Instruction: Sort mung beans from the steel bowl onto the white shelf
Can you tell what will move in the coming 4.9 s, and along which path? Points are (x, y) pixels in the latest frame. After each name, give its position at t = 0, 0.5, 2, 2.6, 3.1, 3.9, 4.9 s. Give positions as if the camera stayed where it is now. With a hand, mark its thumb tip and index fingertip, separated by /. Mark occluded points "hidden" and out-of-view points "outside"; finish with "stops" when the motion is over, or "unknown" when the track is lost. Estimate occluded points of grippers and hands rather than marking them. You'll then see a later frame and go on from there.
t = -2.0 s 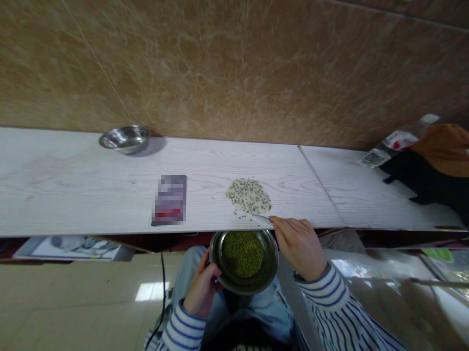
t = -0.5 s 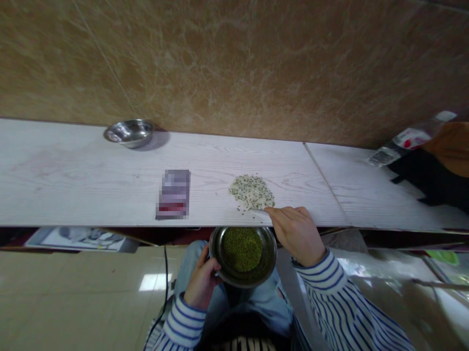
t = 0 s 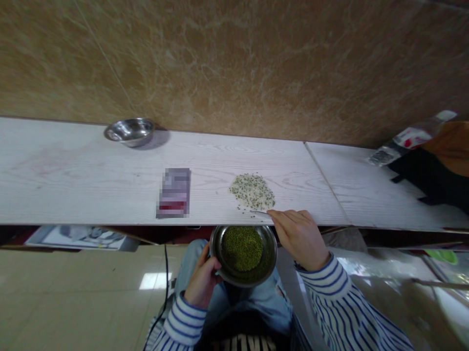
small metal sorting tool: (259, 212) (257, 215) (245, 209) (253, 210) (246, 209) (244, 201) (237, 178)
right hand: (275, 220)/(267, 214) (271, 223)/(263, 216) (259, 214)/(252, 209) (265, 217)/(260, 210) (258, 216)/(253, 209) (254, 210)/(250, 202) (248, 176)/(244, 177)

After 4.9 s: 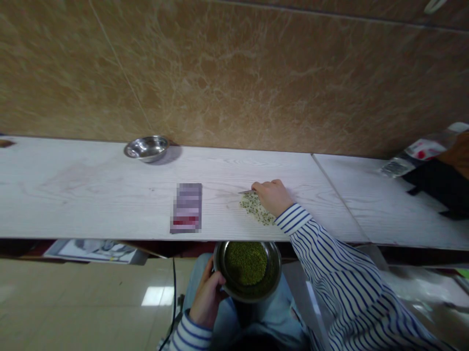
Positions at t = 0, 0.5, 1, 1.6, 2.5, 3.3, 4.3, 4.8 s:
steel bowl of mung beans: (247, 268) (251, 271) (252, 272) (254, 274) (252, 274) (255, 273) stops
small metal sorting tool: (247, 192) (252, 201) (253, 208) (254, 217) (272, 213) (277, 230) (268, 230) (268, 230)
left hand: (224, 278)/(220, 252) (227, 283)/(224, 255) (229, 287)/(225, 262) (230, 289)/(226, 264) (228, 285)/(224, 261) (231, 285)/(227, 260) stops
right hand: (258, 190)/(254, 190) (262, 204)/(255, 203) (266, 212)/(258, 210) (267, 221)/(259, 218) (285, 218)/(279, 212) (290, 234)/(283, 229) (283, 237)/(275, 231) (281, 240)/(274, 233)

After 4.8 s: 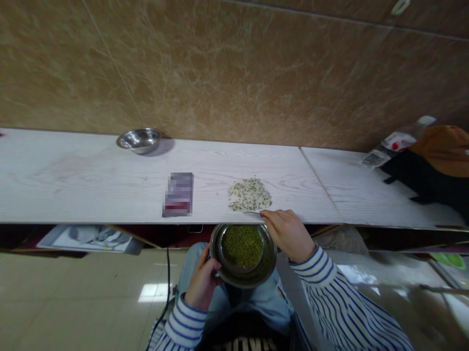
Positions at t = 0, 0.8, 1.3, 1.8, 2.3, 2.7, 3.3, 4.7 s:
small metal sorting tool: (253, 213) (251, 197) (245, 202) (251, 208) (261, 214) (263, 219) (260, 217) (258, 215)
right hand: (264, 220)/(259, 215) (260, 200)/(255, 195) (257, 206)/(249, 201) (266, 214)/(258, 208) (275, 219)/(268, 215) (278, 223)/(271, 220) (274, 222)/(267, 218) (271, 221)/(264, 217)

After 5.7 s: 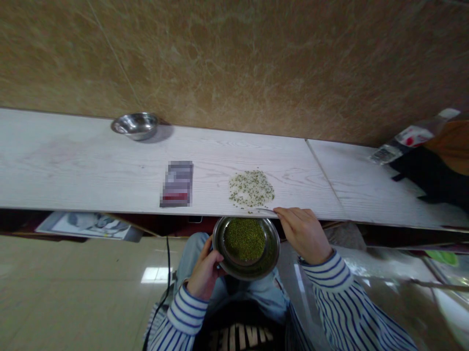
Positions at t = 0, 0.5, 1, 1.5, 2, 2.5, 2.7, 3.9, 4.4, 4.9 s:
steel bowl of mung beans: (246, 245) (250, 244) (246, 244) (242, 242) (239, 242) (239, 242) (239, 242) (236, 239) (244, 245) (240, 264)
small metal sorting tool: (266, 210) (256, 214) (256, 209) (253, 208) (253, 205) (251, 207) (249, 207) (231, 211) (254, 212) (275, 222)
left hand: (223, 256)/(222, 235) (227, 257)/(224, 235) (224, 255)/(221, 234) (220, 254)/(217, 232) (216, 254)/(213, 232) (217, 254)/(213, 232) (217, 254)/(213, 231) (214, 251)/(212, 229) (219, 261)/(217, 237) (213, 277)/(212, 251)
right hand: (280, 217)/(273, 212) (270, 223)/(263, 217) (268, 216)/(262, 210) (267, 215)/(260, 209) (265, 212)/(258, 206) (263, 213)/(257, 208) (261, 213)/(255, 208) (244, 216)/(237, 210) (268, 220)/(262, 213) (293, 232)/(285, 221)

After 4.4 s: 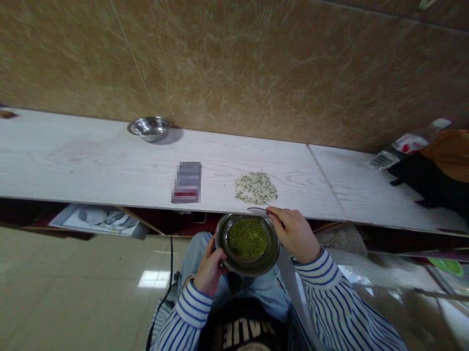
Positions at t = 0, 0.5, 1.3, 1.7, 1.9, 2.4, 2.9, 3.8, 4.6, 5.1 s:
steel bowl of mung beans: (248, 242) (244, 260) (246, 247) (251, 241) (250, 241) (251, 241) (254, 241) (254, 243) (258, 241) (261, 243)
small metal sorting tool: (258, 210) (278, 219) (284, 202) (265, 199) (261, 196) (255, 185) (266, 174) (261, 166) (261, 183) (262, 190)
left hand: (225, 256)/(222, 234) (219, 271)/(218, 247) (224, 253)/(220, 233) (229, 240)/(225, 226) (229, 238)/(225, 224) (228, 237)/(223, 223) (233, 241)/(229, 225) (232, 243)/(226, 228) (239, 244)/(232, 227) (241, 248)/(235, 230)
right hand: (271, 217)/(266, 211) (295, 227)/(287, 218) (297, 206)/(291, 201) (276, 198)/(268, 196) (271, 193)/(263, 191) (265, 183)/(258, 182) (277, 177)/(271, 174) (268, 166)/(264, 165) (273, 183)/(266, 181) (276, 193)/(267, 190)

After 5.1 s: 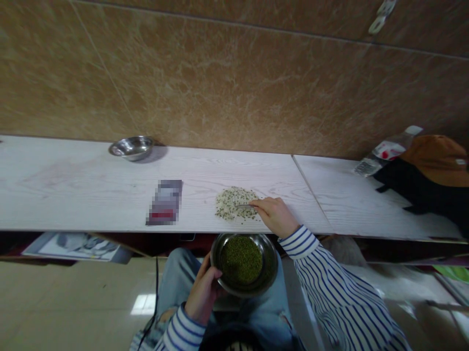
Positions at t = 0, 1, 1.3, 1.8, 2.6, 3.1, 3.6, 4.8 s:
small metal sorting tool: (243, 206) (268, 214) (278, 205) (268, 191) (270, 200) (273, 204) (275, 208) (271, 214)
right hand: (256, 208)/(248, 205) (281, 220)/(275, 214) (289, 211)/(283, 205) (278, 191)/(273, 190) (282, 199)/(276, 197) (285, 202)/(277, 201) (288, 209)/(282, 206) (285, 215)/(279, 213)

